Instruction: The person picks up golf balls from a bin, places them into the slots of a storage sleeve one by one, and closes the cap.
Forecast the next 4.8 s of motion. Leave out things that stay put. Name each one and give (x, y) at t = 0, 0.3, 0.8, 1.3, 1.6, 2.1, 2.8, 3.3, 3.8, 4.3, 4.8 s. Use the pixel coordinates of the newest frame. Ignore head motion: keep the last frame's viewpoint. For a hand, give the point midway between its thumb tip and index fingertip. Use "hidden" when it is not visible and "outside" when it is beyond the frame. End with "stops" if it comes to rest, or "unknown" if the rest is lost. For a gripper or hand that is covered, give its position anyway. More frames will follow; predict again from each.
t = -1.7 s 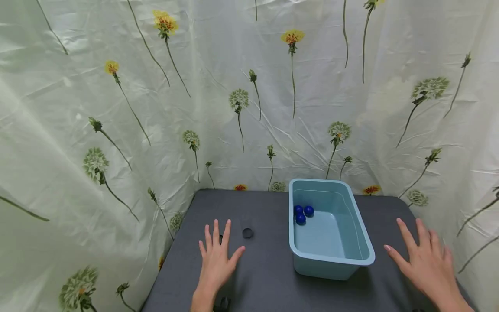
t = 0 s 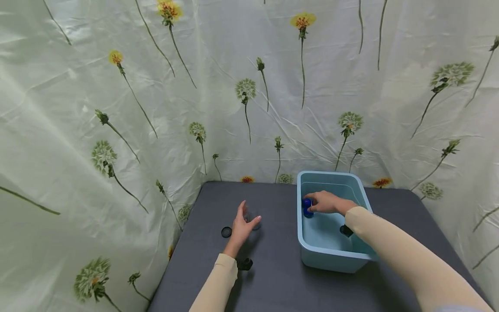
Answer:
blue golf ball: (308, 212) (308, 212) (308, 212) (308, 216) (312, 218) (314, 209) (318, 199) (314, 197) (304, 200) (296, 206) (292, 209)
clear plastic storage sleeve: (255, 221) (255, 221) (255, 221) (254, 219) (255, 218) (256, 218) (259, 218) (265, 218) (269, 219) (273, 221) (274, 221)
left hand: (250, 209) (253, 210) (257, 218) (260, 220) (260, 220) (261, 219) (263, 218) (266, 220) (269, 223) (272, 225) (274, 227)
right hand: (305, 205) (304, 211) (305, 215) (307, 221) (311, 222) (310, 215) (314, 202) (307, 200) (298, 203) (290, 211) (286, 215)

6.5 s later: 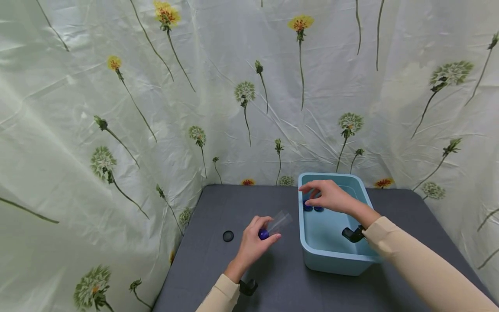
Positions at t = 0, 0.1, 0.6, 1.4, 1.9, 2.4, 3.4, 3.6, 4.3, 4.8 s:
right hand: (301, 198) (303, 195) (308, 193) (313, 204) (319, 212) (315, 214) (315, 213) (313, 208) (313, 204) (303, 212)

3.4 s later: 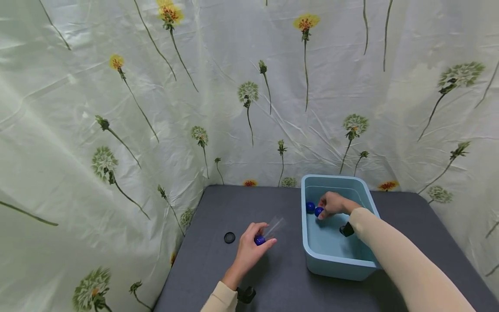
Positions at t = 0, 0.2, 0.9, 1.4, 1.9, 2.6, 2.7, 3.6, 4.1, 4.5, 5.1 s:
blue golf ball: (320, 212) (320, 208) (323, 203) (314, 209) (302, 218) (291, 222) (286, 228) (270, 237) stops
right hand: (318, 215) (316, 210) (317, 207) (307, 215) (294, 223) (283, 227) (283, 227) (301, 201) (307, 198) (314, 206) (315, 210)

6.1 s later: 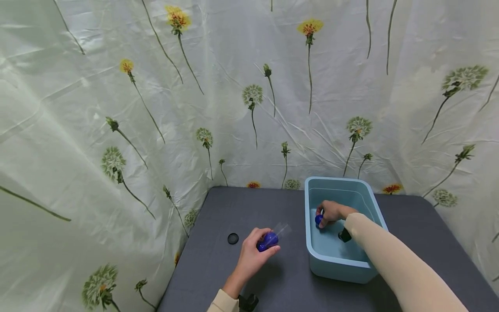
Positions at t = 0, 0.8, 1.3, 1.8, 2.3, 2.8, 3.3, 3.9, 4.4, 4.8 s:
blue golf ball: (263, 246) (263, 248) (263, 249) (262, 250) (264, 250) (265, 251) (257, 255) (228, 265) (210, 274) (203, 280)
blue golf ball: (271, 239) (272, 241) (271, 242) (272, 243) (273, 243) (274, 244) (265, 247) (233, 255) (216, 263) (209, 268)
blue golf ball: (320, 220) (320, 214) (322, 215) (318, 214) (300, 222) (284, 236) (274, 237) (239, 244) (221, 250) (214, 254)
clear plastic storage sleeve: (274, 237) (274, 239) (274, 241) (274, 241) (276, 242) (276, 242) (267, 244) (234, 253) (217, 261) (210, 266)
left hand: (274, 241) (276, 243) (275, 244) (275, 245) (277, 245) (277, 245) (269, 247) (236, 254) (219, 260) (212, 265)
right hand: (318, 223) (316, 219) (316, 220) (312, 219) (293, 227) (286, 232) (279, 234) (256, 234) (233, 239) (235, 238)

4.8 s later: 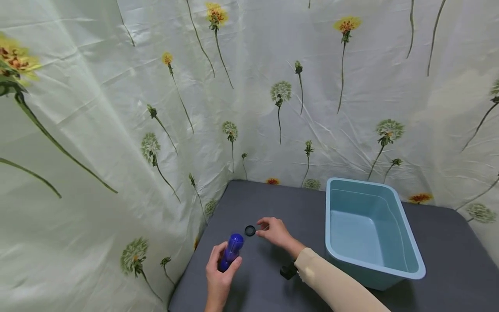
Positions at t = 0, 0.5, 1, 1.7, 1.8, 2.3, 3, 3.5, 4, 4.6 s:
blue golf ball: (225, 265) (217, 271) (211, 281) (210, 279) (213, 277) (227, 266) (262, 259) (263, 258) (264, 264) (261, 265)
blue golf ball: (230, 255) (222, 261) (217, 270) (217, 267) (219, 266) (233, 257) (270, 252) (271, 250) (270, 255) (267, 256)
blue golf ball: (236, 242) (228, 248) (222, 257) (222, 254) (225, 252) (240, 244) (278, 242) (278, 240) (277, 244) (274, 245)
clear plastic storage sleeve: (231, 253) (223, 259) (218, 268) (217, 265) (219, 264) (234, 255) (272, 250) (271, 249) (271, 254) (268, 254)
round black cap: (249, 231) (249, 231) (249, 231) (253, 231) (254, 230) (259, 234) (294, 240) hidden hidden (297, 262)
left hand: (233, 252) (225, 258) (218, 268) (219, 265) (222, 263) (236, 255) (273, 251) (274, 250) (273, 254) (270, 255)
right hand: (254, 230) (254, 228) (250, 229) (249, 232) (250, 232) (254, 236) (288, 239) (290, 257) (306, 266) (292, 266)

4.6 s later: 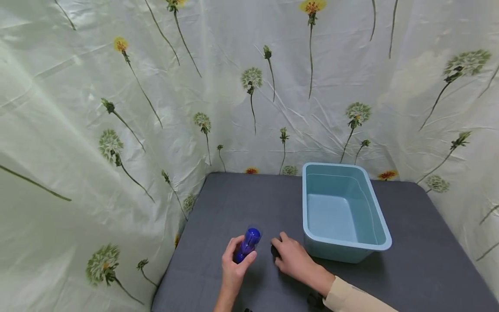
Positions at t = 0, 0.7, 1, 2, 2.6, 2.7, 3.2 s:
blue golf ball: (240, 257) (237, 262) (231, 267) (235, 271) (244, 262) (249, 260) (259, 252)
blue golf ball: (246, 248) (246, 255) (240, 259) (245, 264) (255, 256) (259, 254) (267, 246)
blue golf ball: (253, 237) (256, 247) (251, 250) (256, 257) (265, 251) (270, 249) (277, 242)
clear plastic storage sleeve: (247, 246) (248, 253) (242, 257) (247, 263) (256, 255) (261, 253) (270, 245)
round black cap: (275, 250) (265, 241) (259, 246) (264, 253) (273, 247) (278, 244) (287, 237)
left hand: (248, 247) (250, 254) (245, 259) (249, 265) (260, 258) (264, 257) (274, 248)
right hand: (272, 254) (258, 245) (252, 251) (256, 257) (266, 250) (270, 248) (279, 240)

